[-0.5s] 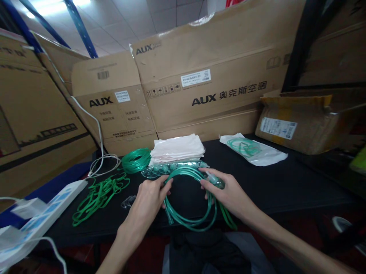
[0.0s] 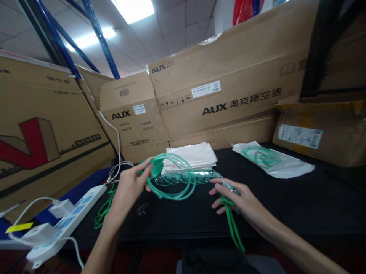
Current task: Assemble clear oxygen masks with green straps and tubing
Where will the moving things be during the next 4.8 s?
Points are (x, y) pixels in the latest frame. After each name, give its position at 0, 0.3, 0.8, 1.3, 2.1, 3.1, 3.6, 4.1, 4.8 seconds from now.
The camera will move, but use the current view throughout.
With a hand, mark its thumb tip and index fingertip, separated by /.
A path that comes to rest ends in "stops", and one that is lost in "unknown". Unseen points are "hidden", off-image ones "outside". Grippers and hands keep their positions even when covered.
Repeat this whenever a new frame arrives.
coil of green tubing: (170, 177) (144, 154) (150, 161) hidden hidden hidden hidden hidden hidden
clear oxygen mask: (230, 189) (230, 193) (231, 192) (220, 194) (222, 196) (222, 198) (224, 199) (225, 191) (225, 188)
green elastic strap: (232, 221) (234, 223) (237, 223) (221, 220) (218, 220) (218, 216) (219, 225) (218, 217) (212, 216)
left hand: (153, 166)/(154, 160) (130, 156)/(130, 154) (140, 159)/(135, 163) (219, 202)/(214, 194) (216, 192)/(211, 192) (209, 192)/(208, 202) (217, 196)/(216, 203) (212, 191)/(211, 197) (214, 194)/(212, 194)
right hand: (214, 184)/(209, 182) (214, 188)/(210, 188) (215, 188)/(210, 189) (218, 174)/(207, 179) (214, 202)/(207, 185) (223, 197)/(214, 189) (218, 200)/(206, 191) (225, 189)/(214, 178) (221, 188)/(218, 176)

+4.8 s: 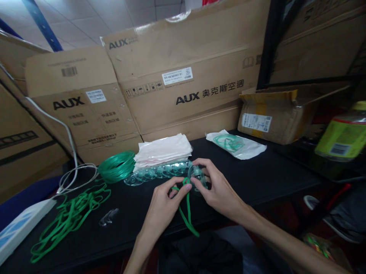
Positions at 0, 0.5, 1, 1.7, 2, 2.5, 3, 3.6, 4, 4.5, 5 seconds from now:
clear oxygen mask: (198, 177) (196, 186) (198, 181) (195, 182) (196, 181) (197, 181) (196, 182) (201, 173) (199, 176) (197, 177) (196, 186)
green elastic strap: (186, 209) (180, 210) (186, 207) (183, 211) (184, 211) (184, 213) (180, 217) (178, 219) (68, 196) (65, 210) hidden
left hand: (188, 185)/(187, 186) (181, 180)/(182, 185) (185, 182)/(183, 185) (178, 186)/(182, 188) (188, 184)/(185, 194) (188, 190)/(185, 203) (188, 185)/(185, 198) (187, 195)/(180, 209) (68, 174)/(70, 185) (72, 194)/(65, 196) (195, 201)/(196, 185)
right hand: (195, 179)/(191, 166) (190, 186)/(185, 175) (194, 180)/(190, 169) (191, 188)/(186, 172) (192, 185)/(189, 174) (194, 183)/(191, 175) (193, 184)/(189, 176) (196, 176)/(197, 167) (193, 179)/(194, 169) (191, 182)/(192, 171) (197, 171)/(192, 174)

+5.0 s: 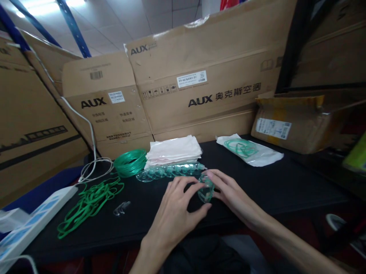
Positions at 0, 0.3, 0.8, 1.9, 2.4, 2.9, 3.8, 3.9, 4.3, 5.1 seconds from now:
clear oxygen mask: (206, 188) (200, 183) (199, 195) (188, 194) (187, 196) (191, 197) (190, 198) (190, 200) (195, 191) (196, 192)
small metal nose clip: hidden hidden (197, 195) hidden hidden hidden hidden hidden (192, 191) (190, 193)
left hand: (204, 202)/(206, 186) (195, 195)/(198, 194) (185, 194)/(185, 192) (180, 198)/(183, 192) (180, 192)/(184, 189) (191, 197)/(191, 190) (182, 199)/(186, 194) (181, 199)/(186, 197) (179, 194)/(180, 193) (187, 197)/(189, 195)
right hand: (208, 173)/(202, 176) (207, 180)/(199, 175) (201, 200)/(193, 187) (183, 233)/(172, 205) (204, 229)/(187, 217) (201, 197)/(192, 192) (193, 207)/(187, 193) (189, 214)/(184, 192) (191, 204)/(189, 183) (195, 197)/(190, 182)

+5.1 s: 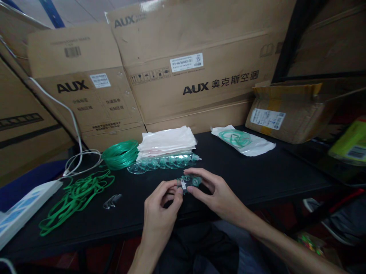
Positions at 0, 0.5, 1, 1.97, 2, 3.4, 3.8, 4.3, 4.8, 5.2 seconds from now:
clear oxygen mask: (190, 183) (192, 186) (194, 184) (194, 186) (194, 186) (190, 187) (191, 188) (193, 188) (189, 192) (187, 194)
small metal nose clip: (184, 184) (185, 189) (186, 182) (187, 184) (186, 184) (179, 187) (181, 188) (181, 189) (155, 191) (133, 198)
left hand: (180, 188)/(182, 186) (182, 190)/(180, 186) (186, 192)/(187, 191) (187, 193)/(189, 193) (186, 193)/(187, 191) (182, 193)/(183, 181) (184, 195)/(186, 184) (184, 194)/(185, 184) (159, 194)/(159, 186) (129, 208)/(127, 195)
right hand: (189, 188)/(184, 174) (189, 189)/(183, 182) (190, 184)/(184, 180) (189, 185)/(182, 181) (189, 185)/(182, 181) (188, 190)/(182, 180) (189, 188)/(183, 184) stops

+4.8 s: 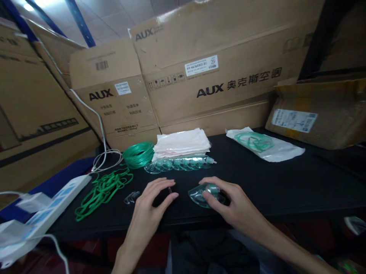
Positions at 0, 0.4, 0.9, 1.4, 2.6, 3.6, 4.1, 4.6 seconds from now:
clear oxygen mask: (204, 195) (202, 196) (201, 197) (202, 198) (202, 198) (205, 183) (210, 156) (208, 161)
small metal nose clip: (170, 190) (150, 196) (152, 198) hidden hidden hidden hidden hidden
left hand: (174, 194)/(174, 186) (147, 205)/(145, 193) (143, 197)/(150, 196) (153, 205)/(155, 203) (143, 204)/(144, 190) (166, 184)/(170, 179) (199, 162)/(202, 155) (199, 162)/(202, 155)
right hand: (203, 193)/(198, 189) (201, 194)/(197, 188) (201, 197)/(196, 190) (201, 197)/(196, 189) (202, 198)/(196, 190) (206, 181)/(200, 173) (212, 157)/(209, 150) (212, 164)/(204, 154)

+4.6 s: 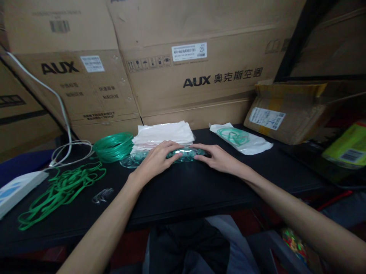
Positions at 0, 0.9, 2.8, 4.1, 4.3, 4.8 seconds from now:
white and clear packaging pouch: (241, 139) (241, 139) (244, 127) (178, 129) (167, 129) (167, 129)
oxygen mask with green strap and coiled tubing: (233, 135) (233, 135) (243, 129) (261, 146) (260, 146) (257, 147)
left hand: (182, 155)/(185, 148) (181, 151)/(184, 145) (229, 127)/(231, 126) unknown
right hand: (194, 157)/(187, 147) (193, 156)/(186, 142) (265, 144)/(265, 137) (275, 145)/(270, 141) (276, 145)/(271, 140) (269, 146)/(265, 142)

